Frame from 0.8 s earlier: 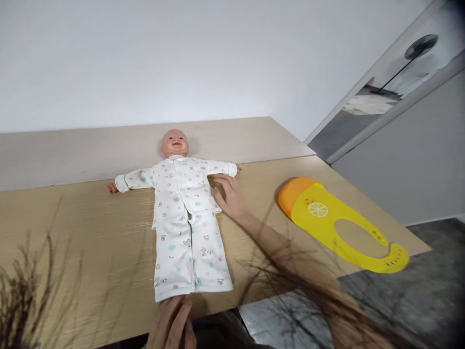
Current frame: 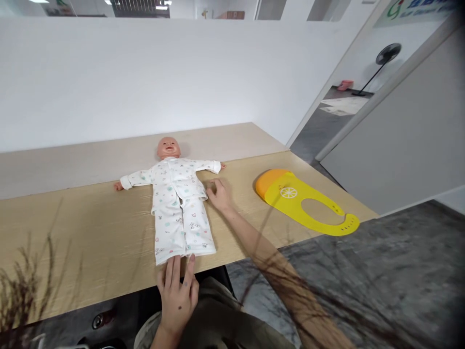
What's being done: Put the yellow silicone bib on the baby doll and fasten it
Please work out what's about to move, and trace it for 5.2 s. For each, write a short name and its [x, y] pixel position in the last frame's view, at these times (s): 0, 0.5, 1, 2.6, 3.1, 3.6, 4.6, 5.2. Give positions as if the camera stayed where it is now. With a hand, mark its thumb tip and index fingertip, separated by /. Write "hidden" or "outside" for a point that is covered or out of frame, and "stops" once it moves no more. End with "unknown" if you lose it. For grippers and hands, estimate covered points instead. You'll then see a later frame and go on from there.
yellow silicone bib with orange pocket: [296, 198] [296, 198] [296, 198] [296, 198] [296, 198] [294, 195] [289, 192] [272, 257]
left hand: [189, 274]/[193, 256] [193, 269]/[195, 251] [190, 268]/[194, 251] [191, 272]/[192, 252] [189, 270]/[192, 250] [190, 271]/[192, 250] [193, 286]/[194, 266] [196, 247]/[199, 238]
right hand: [208, 189]/[208, 184] [209, 189]/[208, 185] [211, 188]/[209, 186] [241, 221]/[239, 216] [312, 225]/[312, 239] [313, 219]/[311, 223] [303, 199]/[305, 197] [303, 209]/[279, 186]

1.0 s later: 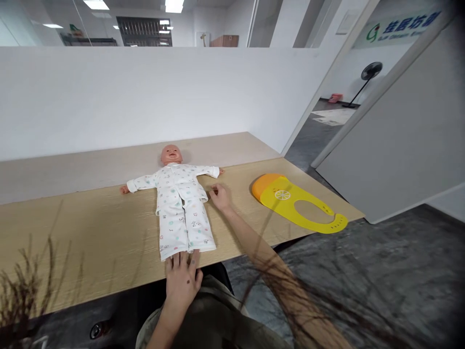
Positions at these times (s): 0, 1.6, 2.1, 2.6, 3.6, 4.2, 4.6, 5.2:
yellow silicone bib with orange pocket: [289, 199] [289, 199] [289, 199] [289, 197] [284, 194] [265, 245] [249, 260] [203, 207]
left hand: [193, 265]/[196, 249] [194, 268]/[195, 249] [192, 266]/[195, 248] [193, 268]/[195, 248] [196, 279]/[197, 260] [200, 239]/[202, 233] unknown
right hand: [212, 191]/[210, 189] [240, 221]/[238, 217] [305, 223]/[306, 237] [307, 218]/[305, 222] [296, 200]/[298, 198] [287, 201]/[269, 183] [259, 220]/[236, 193] [235, 157]/[217, 164]

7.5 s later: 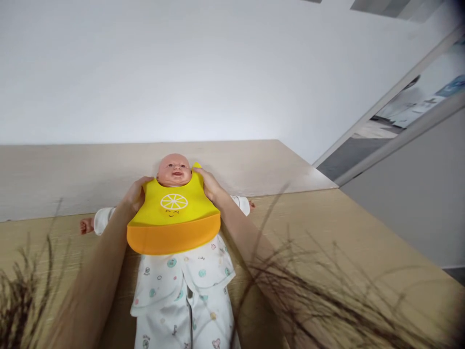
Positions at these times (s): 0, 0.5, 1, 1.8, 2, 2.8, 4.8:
yellow silicone bib with orange pocket: [174, 213] [175, 219] [176, 223] [177, 224] [177, 225] stops
baby doll in white patterned pajamas: [182, 262] [173, 271] [172, 274] [171, 279] stops
left hand: [155, 179]/[158, 181] [151, 178]/[159, 175] [143, 173]/[156, 174] [158, 186]/[163, 175] [161, 190]/[165, 178] [158, 190]/[153, 177] [158, 179]/[155, 178]

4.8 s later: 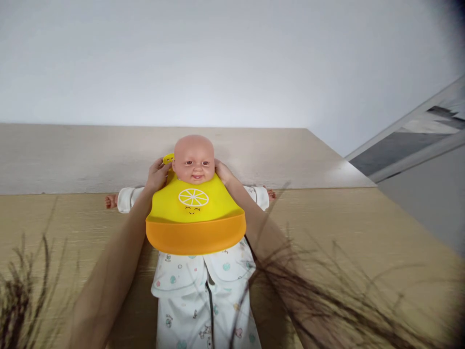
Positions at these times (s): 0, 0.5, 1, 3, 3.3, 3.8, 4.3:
left hand: [176, 162]/[173, 161] [174, 158]/[171, 163] [176, 163]/[176, 159] [179, 168]/[177, 175] [178, 170]/[177, 177] [177, 169]/[168, 177] unknown

